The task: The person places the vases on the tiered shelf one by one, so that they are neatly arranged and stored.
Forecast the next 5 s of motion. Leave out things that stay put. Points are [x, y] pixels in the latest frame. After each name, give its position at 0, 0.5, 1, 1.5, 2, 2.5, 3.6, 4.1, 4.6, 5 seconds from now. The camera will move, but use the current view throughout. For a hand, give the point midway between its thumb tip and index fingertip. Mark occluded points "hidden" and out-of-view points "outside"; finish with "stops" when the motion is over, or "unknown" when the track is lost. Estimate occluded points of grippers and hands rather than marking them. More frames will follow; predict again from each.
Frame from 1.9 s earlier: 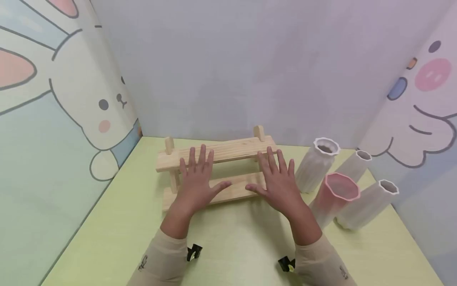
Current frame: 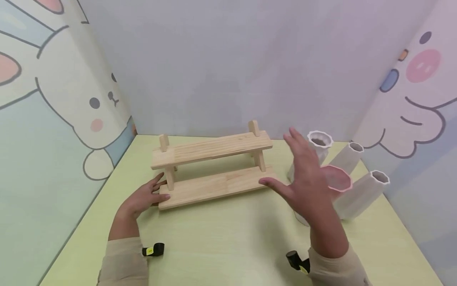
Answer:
pink and white gradient vase: [330, 186] [330, 186] [330, 186] [320, 192] [318, 194] [316, 192] [293, 172] [281, 167] [267, 163] [259, 162]
right hand: [275, 159] [330, 159] [339, 176] [330, 183] [328, 184] [328, 182] [305, 160] [293, 154] [280, 150] [270, 149]

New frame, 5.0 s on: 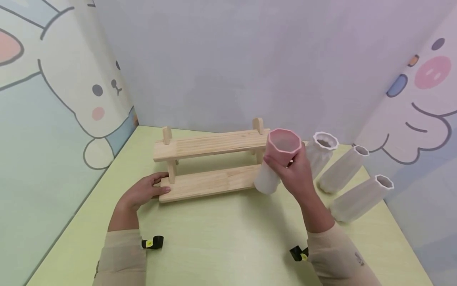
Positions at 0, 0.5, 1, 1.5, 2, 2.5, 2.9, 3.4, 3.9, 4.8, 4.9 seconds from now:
pink and white gradient vase: [275, 162] [267, 161] [259, 161] [254, 161] [249, 162] [244, 161] [239, 161] [230, 161] [220, 161] [206, 163] [204, 163]
right hand: [277, 148] [268, 147] [260, 148] [253, 147] [248, 149] [242, 148] [237, 147] [227, 147] [215, 148] [200, 151] [199, 151]

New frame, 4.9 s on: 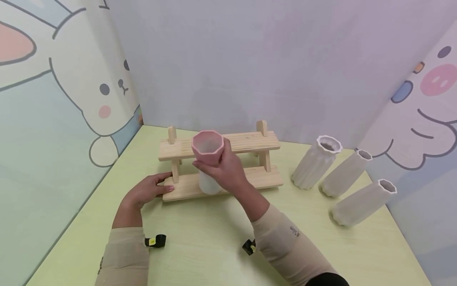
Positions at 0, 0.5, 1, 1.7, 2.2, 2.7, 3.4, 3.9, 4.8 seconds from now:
pink and white gradient vase: [208, 163] [203, 163] [195, 163] [192, 163] stops
right hand: [204, 151] [196, 150] [188, 150] [186, 149] [186, 151] [186, 151] [186, 151] [208, 152] [249, 158]

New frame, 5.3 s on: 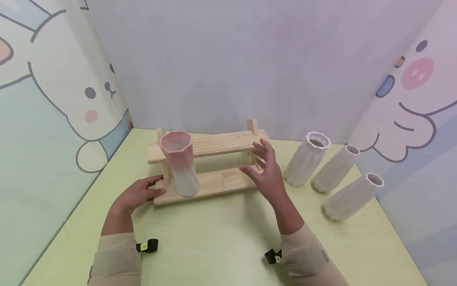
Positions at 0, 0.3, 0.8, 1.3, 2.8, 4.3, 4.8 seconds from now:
right hand: [251, 152] [262, 148] [277, 143] [301, 137] [316, 139] [315, 135] [311, 134]

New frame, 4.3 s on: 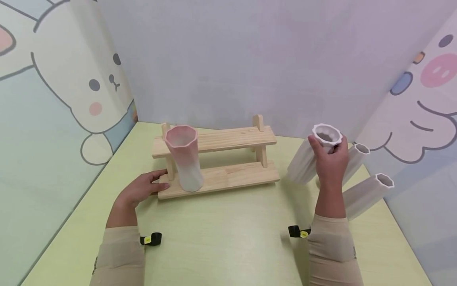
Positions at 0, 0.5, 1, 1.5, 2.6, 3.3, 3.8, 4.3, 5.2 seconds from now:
white ribbed wide-mouth vase: [312, 155] [309, 154] [304, 155] [301, 156] [290, 157] [284, 158] [281, 159] [277, 159] [270, 155]
right hand: [324, 133] [319, 133] [312, 133] [308, 134] [296, 136] [288, 138] [285, 139] [282, 140] [273, 134]

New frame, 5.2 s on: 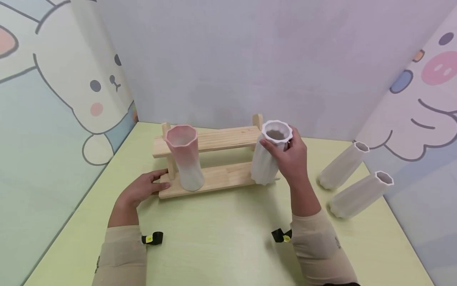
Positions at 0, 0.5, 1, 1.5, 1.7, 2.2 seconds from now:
white ribbed wide-mouth vase: [269, 153] [265, 152] [260, 151] [256, 151] stops
right hand: [272, 133] [266, 132] [262, 131] [257, 131] stops

